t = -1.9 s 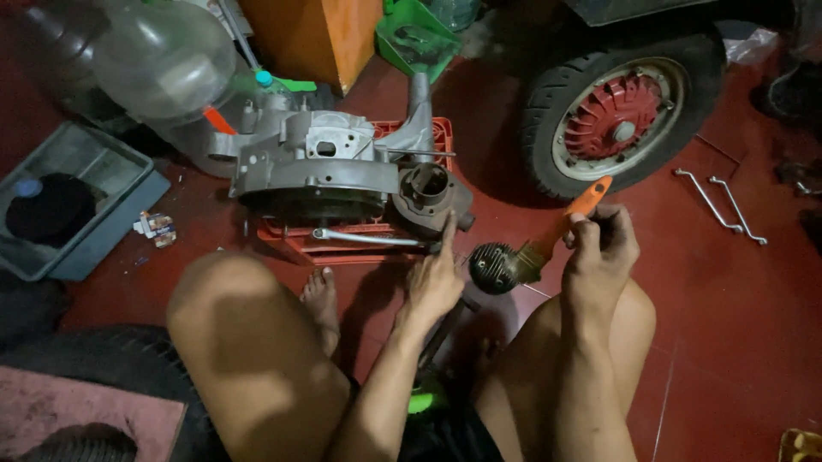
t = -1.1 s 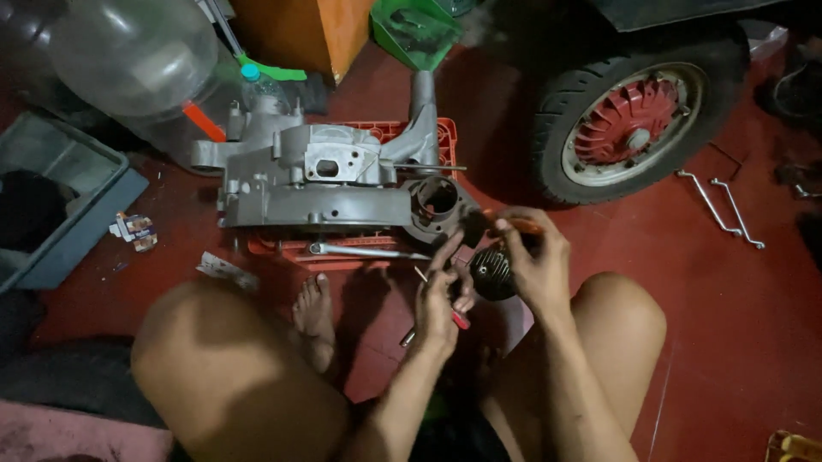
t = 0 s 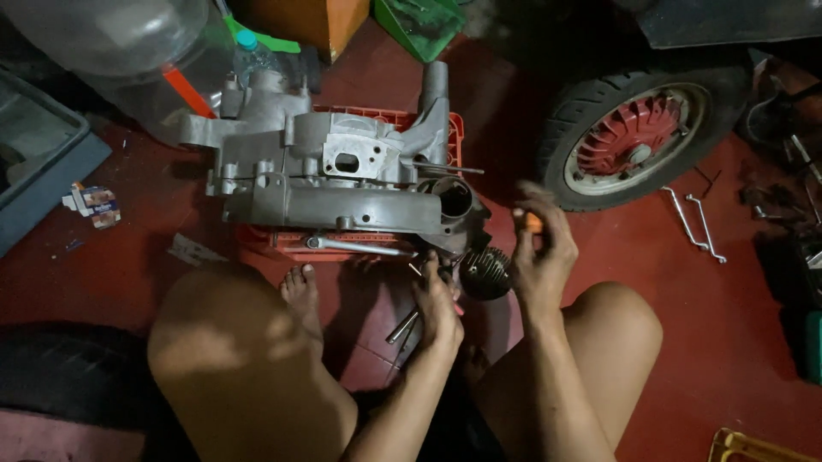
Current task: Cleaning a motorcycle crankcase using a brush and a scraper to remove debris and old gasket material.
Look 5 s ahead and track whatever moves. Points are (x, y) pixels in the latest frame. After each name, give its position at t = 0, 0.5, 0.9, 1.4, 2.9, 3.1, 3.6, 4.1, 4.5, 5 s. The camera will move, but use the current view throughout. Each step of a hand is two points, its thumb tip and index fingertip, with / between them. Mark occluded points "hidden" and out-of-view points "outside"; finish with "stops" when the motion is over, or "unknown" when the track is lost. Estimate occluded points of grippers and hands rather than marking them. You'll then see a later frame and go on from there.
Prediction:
orange-handled paintbrush: (530, 218) (507, 246) (529, 232) (575, 239) (556, 220) (550, 217) (515, 205) (487, 196) stops
red-handled metal scraper: (438, 291) (430, 278) (451, 296) (445, 274) (431, 257) (430, 257) (428, 257) (442, 260) (453, 262) (407, 239)
left hand: (434, 252)/(432, 265) (425, 260)/(430, 258) (422, 251)/(438, 258) (431, 250)/(452, 265) (435, 254)/(428, 255) (424, 249)/(420, 244) (422, 247)/(419, 243) (478, 283)/(473, 275) (446, 270)/(444, 263) (407, 238)/(406, 234)
right hand: (515, 209)/(516, 204) (479, 242)/(485, 245) (513, 219)/(512, 232) (576, 225)/(569, 238) (540, 213)/(538, 220) (533, 211)/(531, 216) (477, 186)/(473, 180) stops

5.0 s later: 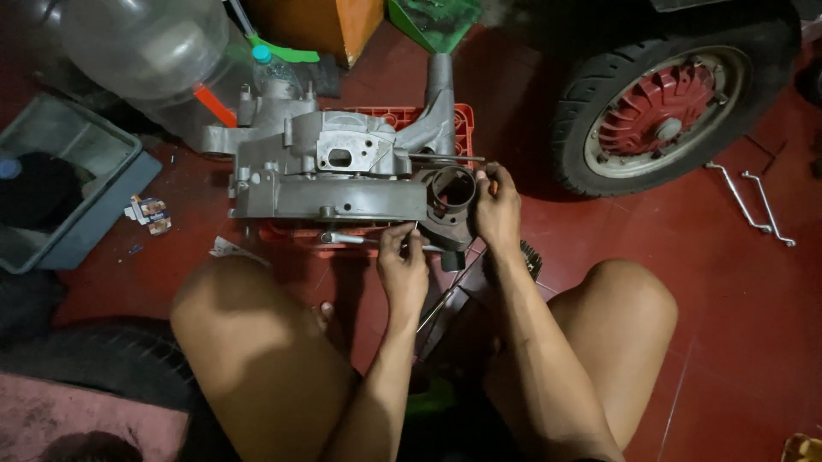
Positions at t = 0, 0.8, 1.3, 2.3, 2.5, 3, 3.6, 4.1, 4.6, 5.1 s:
red-handled metal scraper: (415, 234) (476, 257) (431, 252) (456, 254) (438, 244) (460, 250) (454, 249) (472, 258) (438, 245) (419, 230)
left hand: (414, 233)/(413, 229) (485, 274)/(472, 259) (434, 266)/(428, 261) (462, 254)/(458, 256) (439, 250)/(437, 251) (462, 251)/(457, 247) (458, 251)/(453, 249) (476, 256)/(469, 260) (439, 248)/(435, 245) (417, 231)/(413, 228)

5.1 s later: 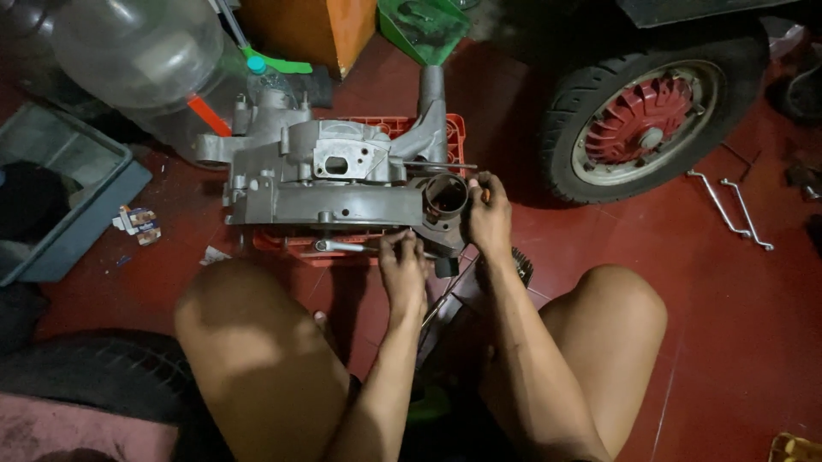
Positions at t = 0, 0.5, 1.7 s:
left hand: (410, 237)/(406, 235) (429, 255)/(421, 242) (410, 232)/(406, 230)

